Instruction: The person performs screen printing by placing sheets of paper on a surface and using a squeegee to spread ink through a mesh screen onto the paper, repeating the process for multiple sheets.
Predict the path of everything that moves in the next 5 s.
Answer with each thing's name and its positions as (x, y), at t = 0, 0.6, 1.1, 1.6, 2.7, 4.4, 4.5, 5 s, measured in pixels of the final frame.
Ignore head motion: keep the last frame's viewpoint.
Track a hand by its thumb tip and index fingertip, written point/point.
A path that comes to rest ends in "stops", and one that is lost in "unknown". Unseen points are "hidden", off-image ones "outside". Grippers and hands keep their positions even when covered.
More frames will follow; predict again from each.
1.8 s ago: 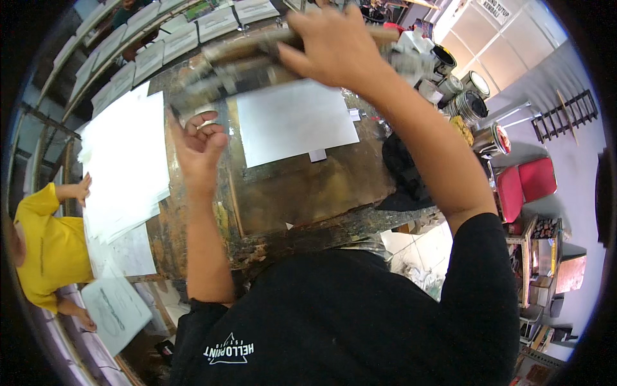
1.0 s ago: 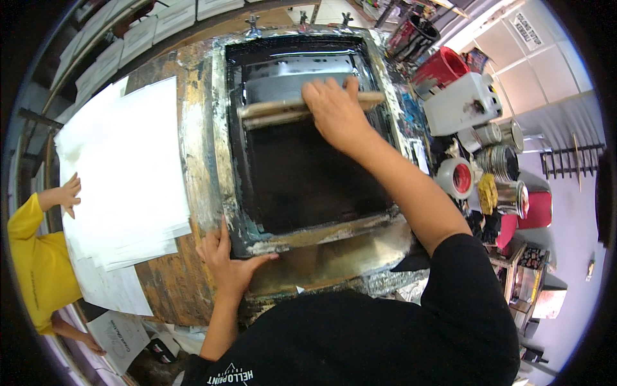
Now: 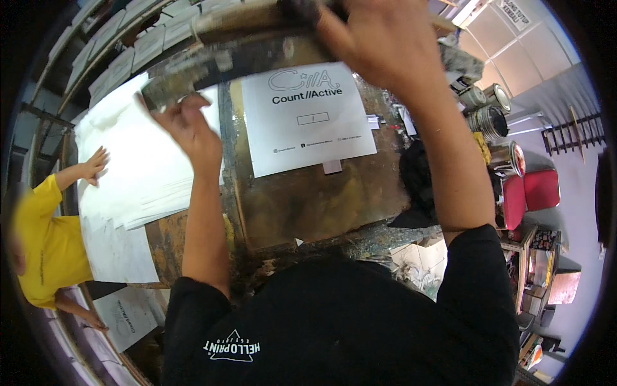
wooden screen printing frame: (304, 48) (275, 19) (273, 37) (279, 31) outside (301, 111) (302, 112) (305, 101)
wooden squeegee: (313, 17) (314, 6) outside outside outside (309, 97) (311, 104) (327, 146)
white paper sheet: (307, 116) (310, 104) (169, 182) (138, 190) (138, 190) hidden hidden hidden
white paper sheet: hidden hidden hidden (171, 137) (308, 107) hidden hidden hidden
left hand: (193, 95)/(167, 86) (252, 58)/(246, 61) (125, 229)/(129, 233) (208, 151)/(200, 155) (372, 194)/(353, 145) (275, 214)/(232, 178) (275, 213)/(232, 179) (272, 200)/(228, 169)
right hand: (309, 9)/(341, 7) outside outside outside outside (317, 101)/(307, 87) (320, 110)/(309, 96) (331, 158)/(322, 141)

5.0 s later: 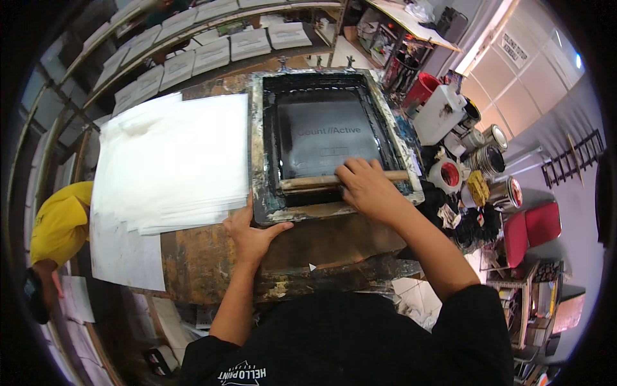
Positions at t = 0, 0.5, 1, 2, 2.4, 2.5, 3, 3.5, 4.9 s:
wooden screen printing frame: (328, 140) (312, 101) (295, 49) (316, 95) (316, 71) (321, 67) (319, 58) (330, 126) (328, 122)
wooden squeegee: (345, 180) (346, 75) (327, 20) (350, 65) (339, 48) (309, 49) (331, 105) (344, 143) (354, 163)
white paper sheet: hidden (317, 147) (321, 133) (147, 202) (147, 202) (147, 202) (147, 202) hidden hidden
white paper sheet: hidden hidden hidden (198, 159) (258, 156) (309, 148) (331, 146) hidden hidden
left hand: (290, 226)/(252, 193) (246, 136)/(242, 123) (270, 105)/(267, 108) (227, 176)/(224, 181) (336, 229)/(317, 182) (358, 227)/(341, 180) (377, 231)/(367, 183) (285, 204)/(250, 169) (281, 203)/(241, 170)
right hand: (348, 192)/(341, 175) (340, 81)/(364, 66) outside/(356, 30) (342, 62)/(358, 44) (324, 23)/(351, 44) (322, 25)/(352, 47) (326, 27)/(360, 51) (350, 156)/(344, 127) (349, 177)/(353, 152)

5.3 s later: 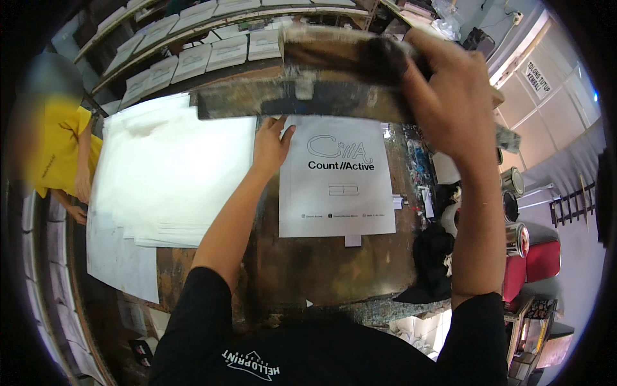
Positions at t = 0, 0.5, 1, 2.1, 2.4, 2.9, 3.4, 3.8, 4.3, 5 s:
wooden screen printing frame: (342, 96) (316, 54) (341, 97) (371, 100) (376, 136) (341, 172) (335, 175) (337, 172) (348, 169) (327, 63)
wooden squeegee: (390, 60) (394, 67) (397, 74) (393, 102) (392, 110) (349, 112) (343, 121) (349, 224) (367, 217) (379, 145)
white paper sheet: (337, 176) (307, 147) (146, 203) (272, 199) (272, 199) (272, 199) hidden hidden hidden hidden
white paper sheet: hidden hidden hidden (349, 178) (363, 206) hidden hidden hidden hidden (339, 163)
left hand: (293, 128)/(286, 124) (242, 141)/(241, 141) (162, 203)/(151, 193) (390, 268)/(391, 214) (297, 200)/(253, 142) (295, 270)/(255, 224) (293, 275)/(256, 229) (294, 267)/(258, 226) (289, 244)/(248, 196) (274, 126)/(271, 127)
right hand: (394, 59)/(409, 43) (404, 19)/(419, 30) (395, 74)/(415, 58) (392, 25)/(426, 70) (372, 122)/(389, 93) (353, 122)/(348, 105) (347, 127)/(342, 114) (355, 221)/(349, 213) (350, 227)/(368, 209) (362, 2)/(390, 51)

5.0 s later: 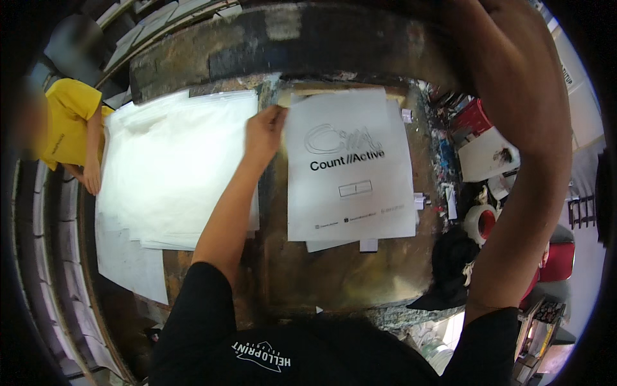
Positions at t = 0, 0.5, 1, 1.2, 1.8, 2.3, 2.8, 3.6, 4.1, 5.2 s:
wooden screen printing frame: (318, 43) (338, 96) (355, 111) (352, 94) (386, 88) (343, 84) (364, 163) (352, 172) (353, 174) (303, 90)
wooden squeegee: (399, 153) (408, 56) (412, 61) (399, 46) hidden hidden (378, 188) (353, 110) (369, 216) hidden
white paper sheet: (349, 166) (150, 216) (150, 216) (150, 216) (150, 216) (150, 216) (150, 216) hidden hidden hidden
white paper sheet: hidden hidden (212, 178) (214, 165) (350, 170) (359, 172) (353, 252) hidden hidden (317, 164)
left hand: (275, 116)/(271, 118) (145, 216)/(140, 218) (239, 194)/(233, 197) (235, 196)/(234, 197) (390, 272)/(392, 214) (396, 278)/(404, 222) (292, 249)/(256, 197) (297, 282)/(259, 237) (296, 265)/(255, 225) (239, 131)/(235, 131)
right hand: outside/(415, 24) (413, 54)/(429, 28) (407, 64)/(427, 27) (373, 10)/(417, 61) outside/(427, 65) outside/(445, 62) (384, 202)/(385, 171) (358, 116)/(351, 100) (375, 217)/(369, 197) outside/(439, 48)

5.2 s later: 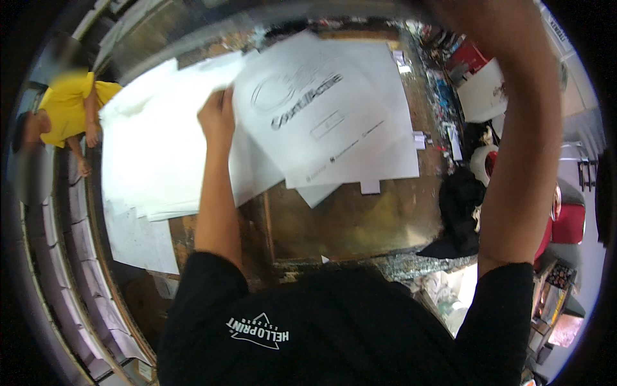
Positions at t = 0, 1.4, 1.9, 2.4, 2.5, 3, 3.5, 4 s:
wooden screen printing frame: (260, 14) outside (350, 107) (345, 116) (343, 117) (348, 113) (360, 103) outside
wooden squeegee: hidden hidden (359, 118) (341, 47) (340, 49) (362, 170) (378, 176) outside
white paper sheet: (316, 114) (98, 157) (98, 157) (98, 157) (98, 157) hidden hidden hidden
white paper sheet: hidden (356, 117) hidden hidden hidden hidden hidden (355, 101)
left hand: (231, 88)/(228, 90) (392, 204)/(386, 147) (298, 219)/(252, 175) (303, 231)/(259, 186) (301, 230)/(260, 187) (300, 220)/(263, 182) (291, 201)/(243, 161) (288, 56)/(283, 54)

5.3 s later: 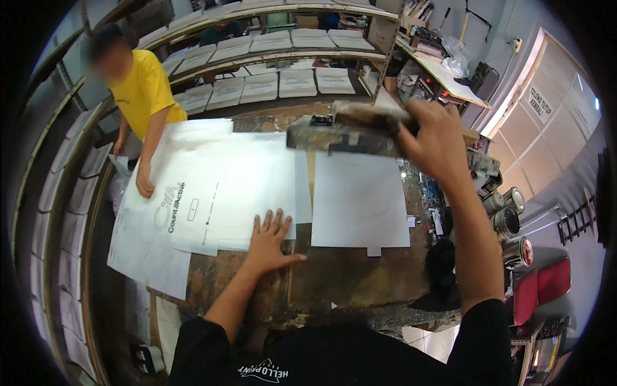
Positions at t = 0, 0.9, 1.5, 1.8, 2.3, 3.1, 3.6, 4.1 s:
wooden screen printing frame: (381, 140) (371, 126) (378, 186) (365, 196) (358, 197) (365, 174) (350, 100) hidden
wooden squeegee: (403, 123) (397, 161) (393, 181) (374, 239) (366, 160) (392, 204) (398, 78) hidden
white paper sheet: (255, 188) (367, 200) (363, 237) (363, 237) (363, 237) (363, 237) (356, 202) (271, 212)
left hand: (305, 258)/(288, 216) (392, 274)/(387, 242) (330, 225)/(295, 189) (318, 271)/(290, 237) (318, 282)/(290, 242) (325, 231)/(281, 192) (326, 159)/(321, 152) (209, 200)/(211, 202)
right hand: (396, 123)/(410, 111) (377, 80)/(415, 118) (384, 188)/(396, 164) (380, 244)/(376, 231) (370, 167)/(366, 152) (391, 214)/(399, 192) (414, 80)/(417, 66) unknown

